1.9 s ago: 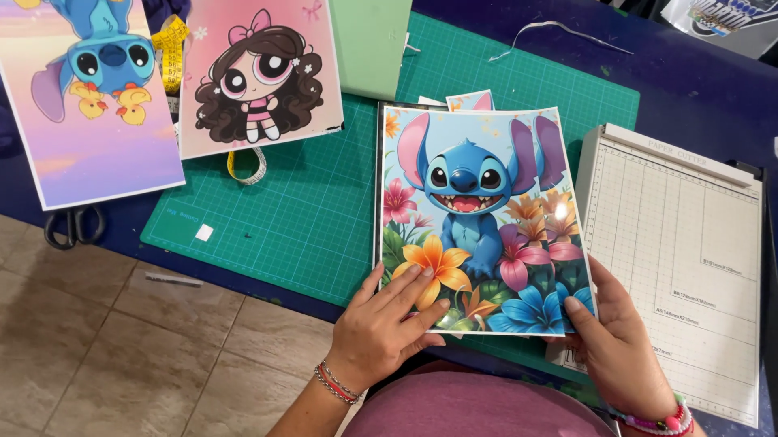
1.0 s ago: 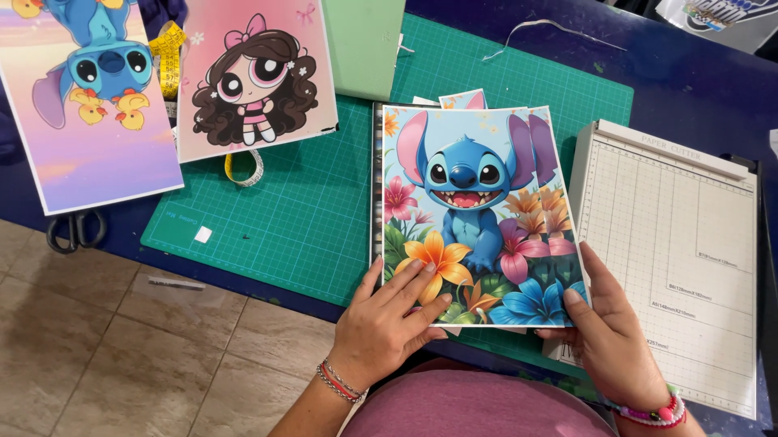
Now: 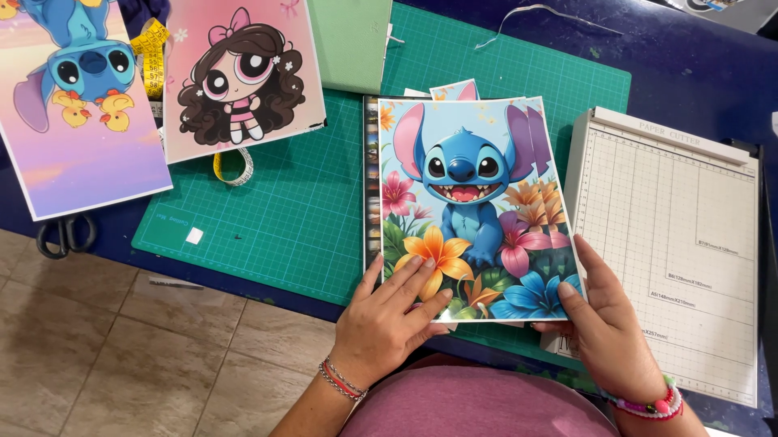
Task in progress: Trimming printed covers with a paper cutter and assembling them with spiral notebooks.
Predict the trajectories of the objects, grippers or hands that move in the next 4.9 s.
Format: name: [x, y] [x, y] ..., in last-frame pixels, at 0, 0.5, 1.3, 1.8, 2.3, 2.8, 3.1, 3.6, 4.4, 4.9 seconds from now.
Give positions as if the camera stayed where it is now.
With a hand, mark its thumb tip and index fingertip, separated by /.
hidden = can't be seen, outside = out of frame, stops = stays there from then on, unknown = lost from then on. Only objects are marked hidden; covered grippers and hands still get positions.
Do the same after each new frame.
full Stitch flower cover print: [469, 211] [469, 210] [467, 209] [467, 209] [472, 204] [407, 157] [434, 174] [435, 170] [449, 193] [449, 194]
narrow Stitch flower cover print: [551, 209] [550, 208] [550, 208] [550, 209] [556, 187] [683, 176] [665, 217] stops
left hand: [449, 327]/[451, 294] [450, 328]/[449, 292] [449, 327]/[450, 292] [450, 327]/[450, 293] [442, 321]/[452, 290] [372, 304]/[378, 273] [372, 297]/[385, 268] [376, 291]/[392, 261] [405, 308]/[426, 283] [423, 319]/[425, 288]
right hand: [562, 289]/[577, 237] [559, 289]/[575, 237] [555, 292]/[573, 238] [554, 293]/[573, 237] [564, 292]/[584, 234] [708, 292]/[755, 256] [687, 300]/[740, 272] [471, 353]/[505, 279] [480, 356]/[515, 300] [489, 350]/[520, 301]

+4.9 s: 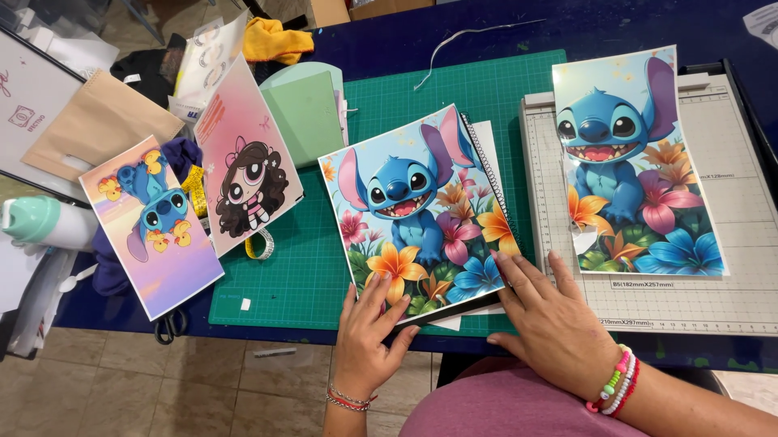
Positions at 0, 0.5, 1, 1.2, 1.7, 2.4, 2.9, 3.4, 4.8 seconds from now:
full Stitch flower cover print: [407, 216] [414, 215] [415, 219] [418, 221] [420, 220] [419, 223] [416, 224] [415, 225] [446, 223]
narrow Stitch flower cover print: [635, 165] [635, 165] [635, 165] [635, 165] [635, 165] [635, 165] [635, 165] [635, 165] [678, 177]
left hand: [417, 326]/[410, 299] [420, 325]/[414, 301] [427, 328]/[419, 302] [426, 327]/[419, 304] [426, 327]/[421, 306] [424, 326]/[420, 307] [424, 325]/[419, 305] [424, 324]/[420, 305] [659, 235]/[652, 143]
right hand: [489, 341]/[504, 288] [497, 326]/[511, 267] [509, 329]/[517, 276] [512, 328]/[518, 281] [514, 328]/[522, 283] [516, 330]/[518, 280] [515, 332]/[516, 280] [517, 335]/[518, 284] outside

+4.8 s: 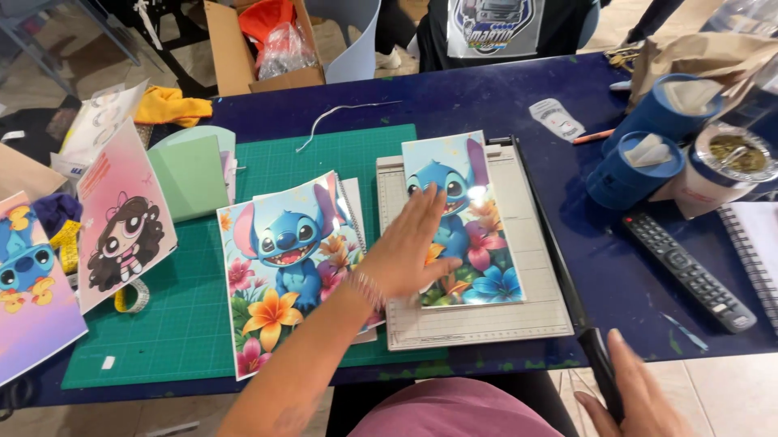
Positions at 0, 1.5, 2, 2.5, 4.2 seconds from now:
narrow Stitch flower cover print: [464, 221] [481, 259] [481, 259] [481, 259] [489, 237]
paper cutter blade arm with black handle: [581, 322] [666, 72] [661, 55] [655, 38] [660, 190]
left hand: [456, 265]/[442, 196] [542, 96]/[545, 92] [590, 37]/[615, 16] [656, 50]/[647, 35] [522, 255]/[503, 163]

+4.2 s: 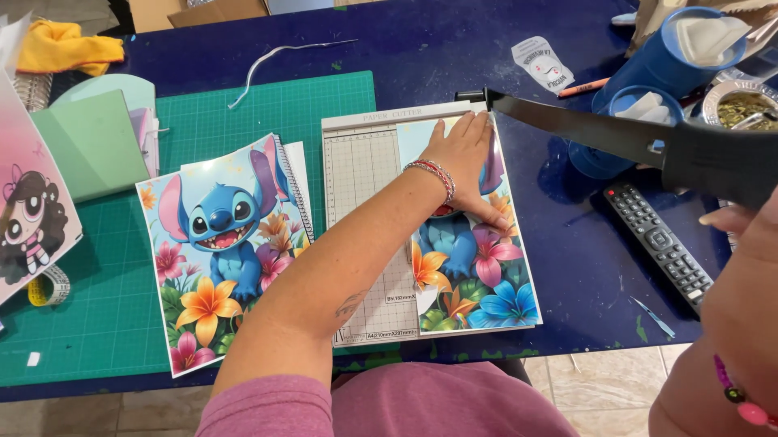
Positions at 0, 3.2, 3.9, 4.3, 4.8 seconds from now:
paper cutter blade arm with black handle: [669, 148] hidden hidden [641, 259] [637, 258]

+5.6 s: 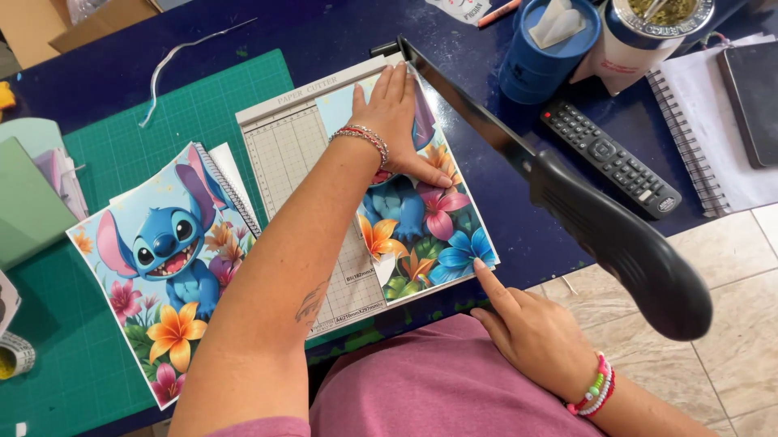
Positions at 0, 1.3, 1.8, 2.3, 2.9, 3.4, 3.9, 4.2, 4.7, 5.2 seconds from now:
narrow Stitch flower cover print: [407, 194] [409, 195] [407, 196] [404, 195] [405, 196] [404, 185] [395, 181] [395, 181] [406, 193] [406, 192]
small white paper scrap: hidden hidden hidden hidden hidden hidden hidden hidden [566, 145] [571, 177]
left hand: [448, 192]/[411, 73] [450, 193]/[412, 73] [448, 194]/[410, 74] [449, 194]/[409, 75] [447, 195]/[408, 74] [436, 181]/[410, 72] [433, 168]/[404, 75] [421, 161]/[402, 75] [443, 187]/[408, 72] [443, 189]/[408, 71]
right hand: [474, 317]/[478, 263] [472, 320]/[479, 265] [472, 319]/[478, 270] [433, 316]/[451, 245] [482, 248]/[492, 203] [482, 212]/[461, 188] [438, 184]/[441, 153] [442, 177]/[443, 181] [575, 174]/[568, 153] [561, 202]/[568, 189]

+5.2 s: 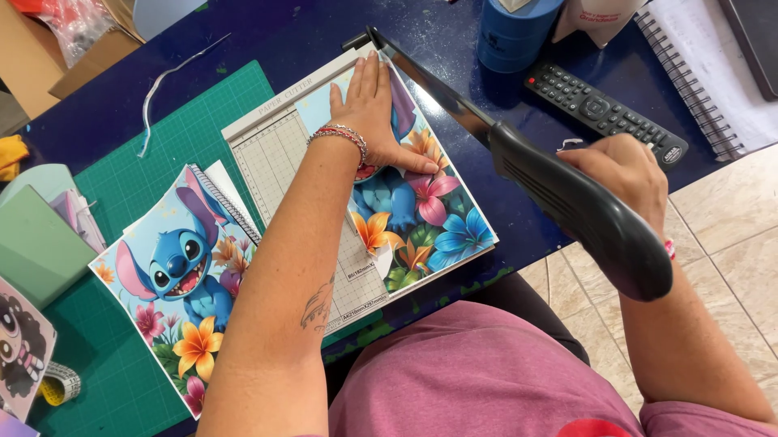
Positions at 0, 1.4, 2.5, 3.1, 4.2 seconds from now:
paper cutter blade arm with black handle: [501, 142] [501, 142] [489, 243] [493, 247] [506, 252]
small white paper scrap: [569, 143] hidden [530, 154] stops
right hand: [558, 171]/[563, 156] [590, 312]/[630, 99] [515, 295]/[514, 274] [514, 300]/[514, 279] [528, 308]/[526, 280]

